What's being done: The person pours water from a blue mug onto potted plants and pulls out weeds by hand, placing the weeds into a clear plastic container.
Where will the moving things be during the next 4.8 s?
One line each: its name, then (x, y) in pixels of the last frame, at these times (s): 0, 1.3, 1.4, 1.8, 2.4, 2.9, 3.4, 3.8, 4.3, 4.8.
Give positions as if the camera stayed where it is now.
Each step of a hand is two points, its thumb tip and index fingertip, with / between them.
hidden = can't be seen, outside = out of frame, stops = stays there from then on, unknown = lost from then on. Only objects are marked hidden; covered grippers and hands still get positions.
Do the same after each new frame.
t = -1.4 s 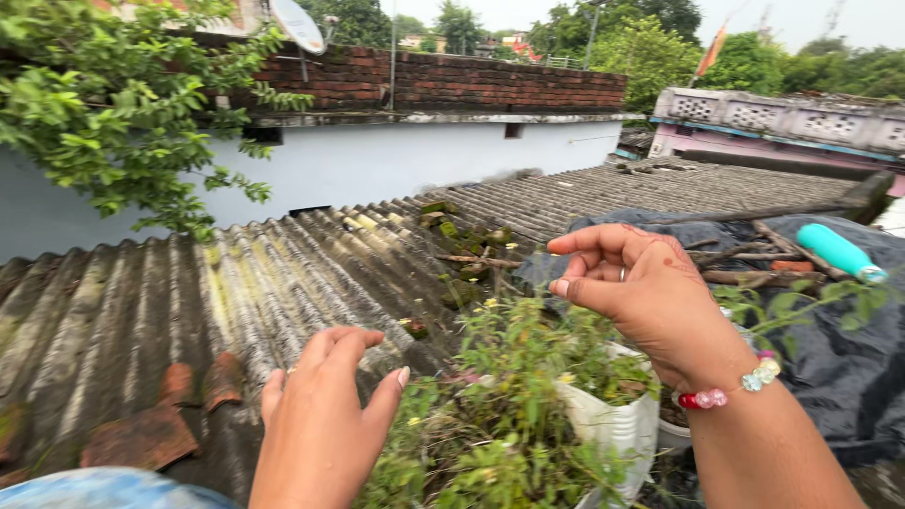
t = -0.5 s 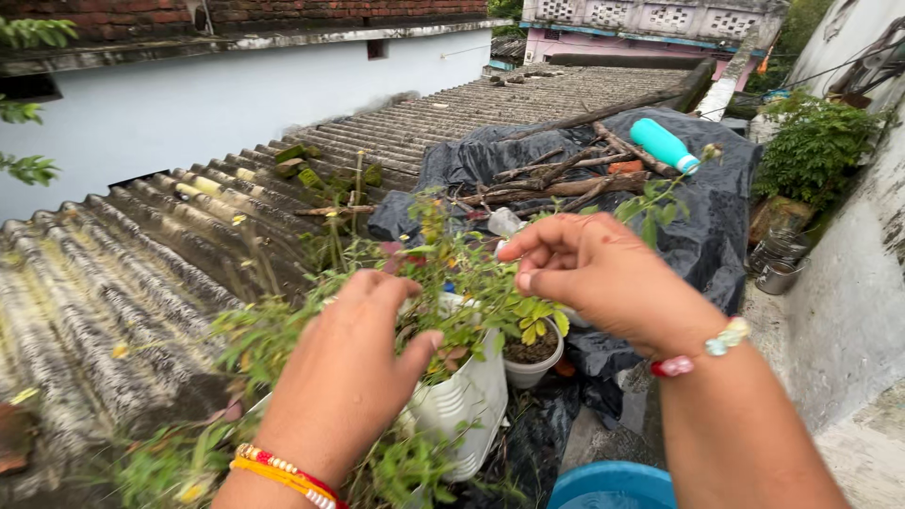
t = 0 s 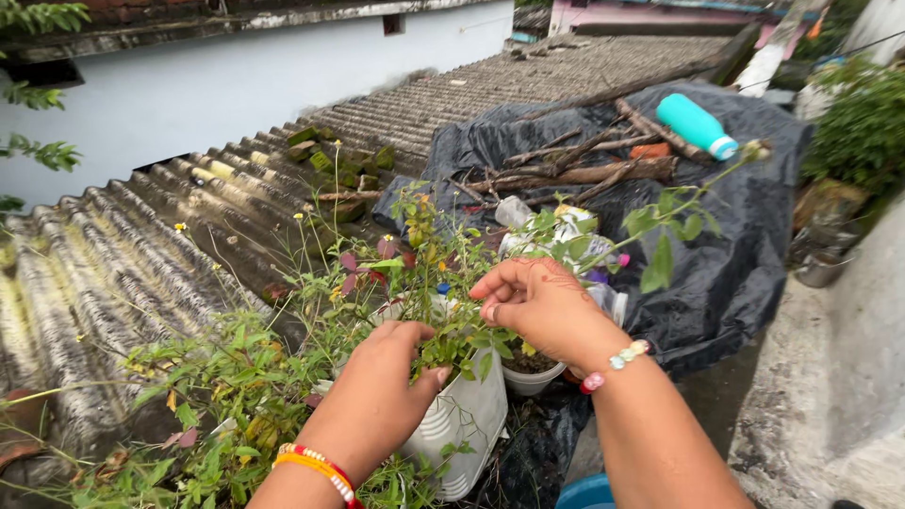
left hand: (445, 374)/(429, 331) outside/(393, 491) outside/(390, 504) outside (378, 493)/(370, 468) (348, 460)/(347, 450) (360, 451)/(354, 435) (376, 441)/(367, 437) (325, 435)/(326, 443) (331, 431)/(322, 423)
right hand: (489, 314)/(478, 302) (386, 414)/(373, 418) (374, 421)/(361, 425) (342, 441)/(342, 416) (350, 438)/(341, 416) (380, 421)/(367, 423) (409, 429)/(392, 431) (383, 406)/(374, 399) (375, 401)/(359, 395) (383, 408)/(365, 411)

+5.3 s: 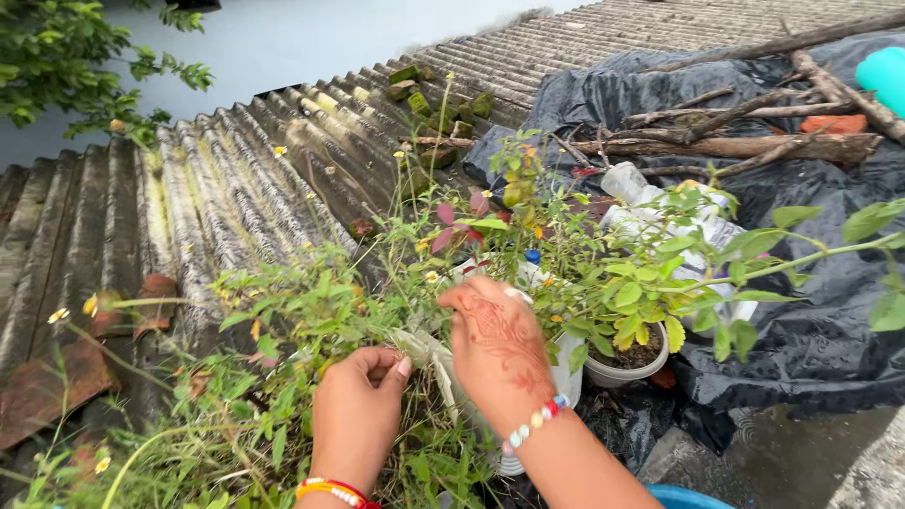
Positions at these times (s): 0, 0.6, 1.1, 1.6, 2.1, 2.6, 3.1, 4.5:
thin green weed sprig: hidden hidden hidden hidden hidden hidden (412, 366) outside
left hand: (404, 361)/(393, 364) (375, 403)/(374, 394) (383, 401)/(382, 391) (393, 393)/(393, 386) (395, 398)/(396, 389) (398, 399)/(396, 392) (385, 411)/(383, 402) outside
right hand: (460, 322)/(448, 310) (424, 412)/(439, 398) (421, 391)/(415, 396) (430, 394)/(422, 400) (435, 401)/(429, 410) (447, 375)/(445, 363) (415, 367)/(421, 351) outside

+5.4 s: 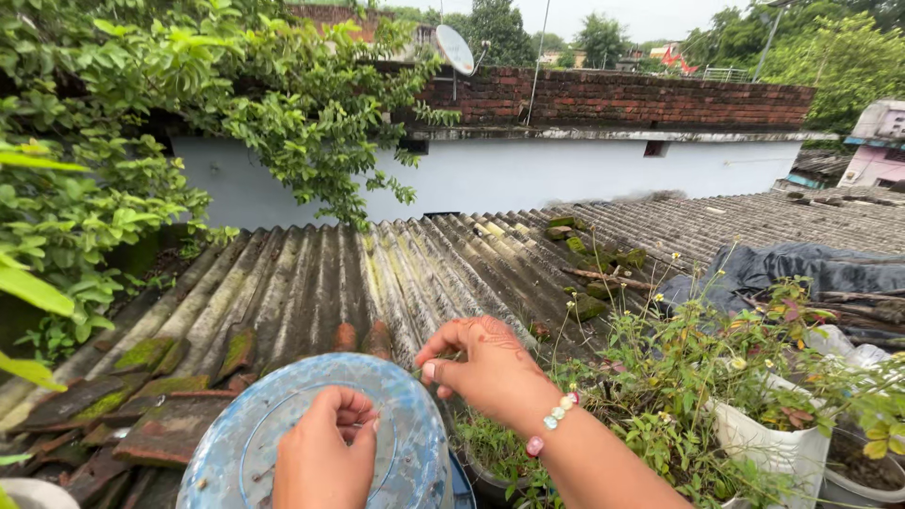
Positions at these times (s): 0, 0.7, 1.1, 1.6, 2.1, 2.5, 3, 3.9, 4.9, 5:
thin green weed sprig: (420, 373) (444, 399) (408, 337) (358, 390) (362, 391) (337, 421) hidden hidden hidden hidden
left hand: (377, 419)/(361, 409) (325, 420)/(318, 424) (336, 407)/(323, 397) (322, 364)/(353, 380) (342, 377)/(360, 387) (345, 428)/(367, 433) (305, 409)/(305, 435) (343, 392)/(347, 414) (649, 398)/(587, 361) (689, 396)/(623, 360)
right hand: (427, 373)/(425, 369) (450, 394)/(454, 394) (430, 346)/(434, 342) (359, 400)/(375, 373) (379, 394)/(387, 387) (358, 441)/(345, 423) (353, 412)/(345, 391) (357, 471)/(362, 447) (771, 381)/(727, 347) (812, 374)/(773, 342)

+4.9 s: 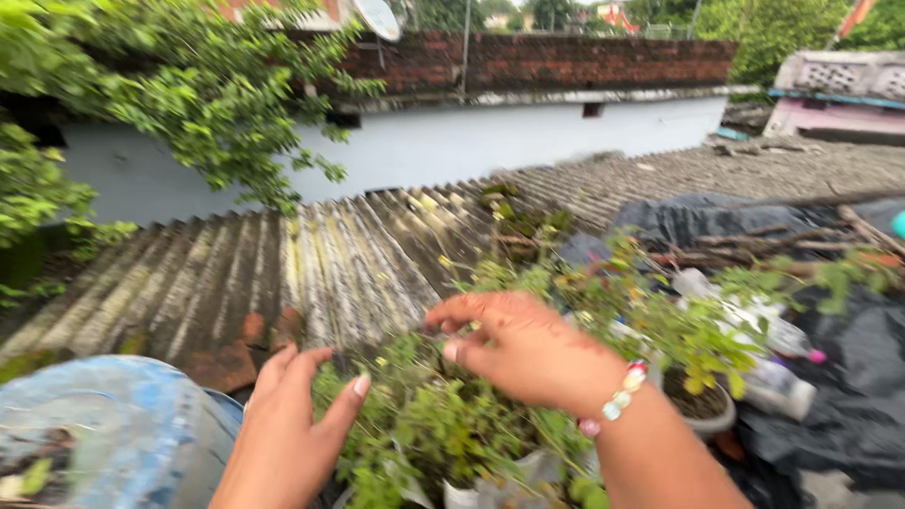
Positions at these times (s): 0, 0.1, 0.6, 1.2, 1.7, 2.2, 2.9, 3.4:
left hand: (363, 381)/(322, 347) (395, 376)/(352, 343) (409, 381)/(373, 339) (307, 474)/(289, 391) outside/(380, 432) outside/(411, 454) outside outside
right hand: (450, 356)/(429, 324) (482, 347)/(468, 315) (515, 377)/(504, 333) outside/(520, 444) outside outside outside outside

